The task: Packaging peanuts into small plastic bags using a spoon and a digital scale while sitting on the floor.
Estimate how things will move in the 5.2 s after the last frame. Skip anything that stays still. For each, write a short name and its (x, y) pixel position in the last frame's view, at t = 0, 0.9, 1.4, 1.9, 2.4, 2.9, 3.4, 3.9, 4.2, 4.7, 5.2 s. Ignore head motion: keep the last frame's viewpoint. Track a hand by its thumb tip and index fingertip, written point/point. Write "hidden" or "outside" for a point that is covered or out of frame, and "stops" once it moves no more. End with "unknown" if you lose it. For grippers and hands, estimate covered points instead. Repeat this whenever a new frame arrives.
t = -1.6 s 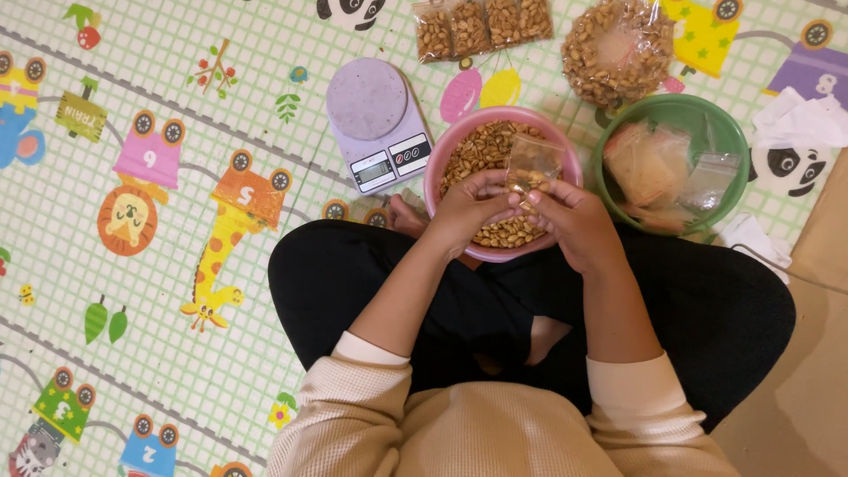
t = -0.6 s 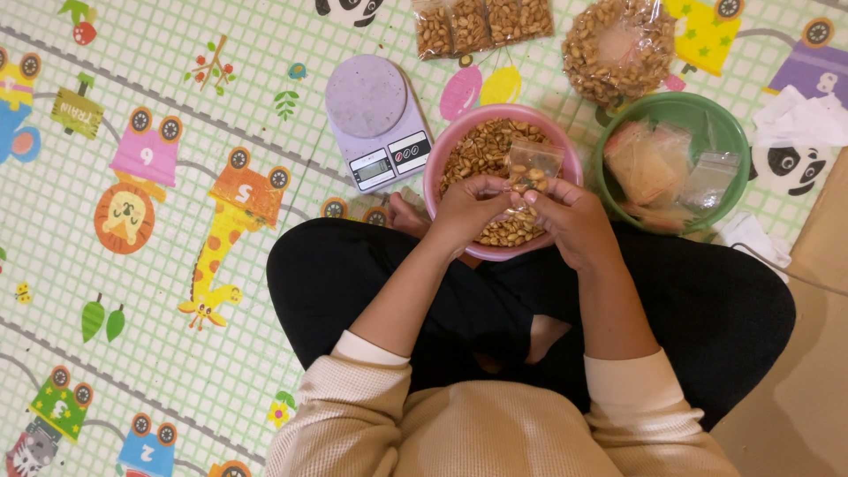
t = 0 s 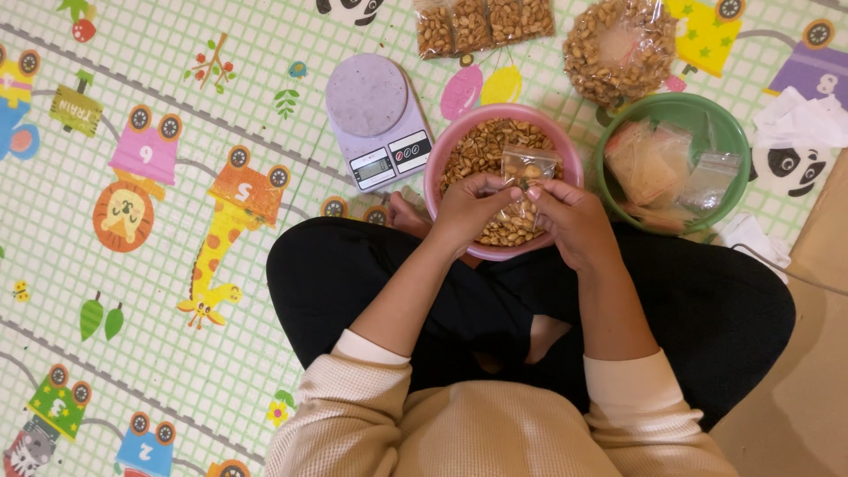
left hand: (516, 192)/(509, 187) (512, 184)/(510, 183) (521, 206)/(509, 170) (515, 206)/(504, 163) (518, 205)/(509, 170) (521, 198)/(512, 178) (514, 193)/(509, 186) (516, 197)/(511, 185) (516, 202)/(512, 187) (524, 226)/(517, 184) (505, 189)/(500, 173)
right hand: (526, 190)/(527, 188) (528, 193)/(531, 190) (537, 181)/(536, 176) (519, 209)/(535, 176) (511, 207)/(530, 181) (512, 203)/(529, 186) (522, 194)/(527, 189) (529, 190)/(535, 193) (538, 175)/(535, 180) (543, 173)/(545, 176) (545, 172)/(552, 177)

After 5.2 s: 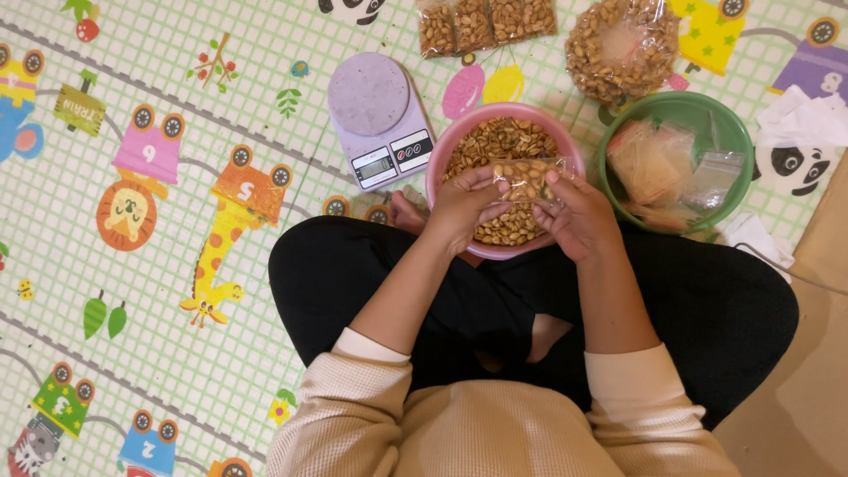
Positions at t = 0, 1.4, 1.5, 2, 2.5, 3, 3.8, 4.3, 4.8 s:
small clear zip bag of peanuts: (529, 180) (532, 188) (529, 193) (525, 189) (534, 120) outside outside outside outside
left hand: (505, 187)/(501, 171) (521, 191)/(515, 188) (529, 202)/(522, 194) (528, 205)/(520, 179) (520, 177)/(502, 158) (512, 168)/(512, 150) (510, 172)/(515, 152) stops
right hand: (546, 170)/(552, 175) (539, 173)/(541, 148) (543, 177)/(541, 156) (531, 181)/(531, 179) (540, 91)/(539, 108) outside outside outside outside

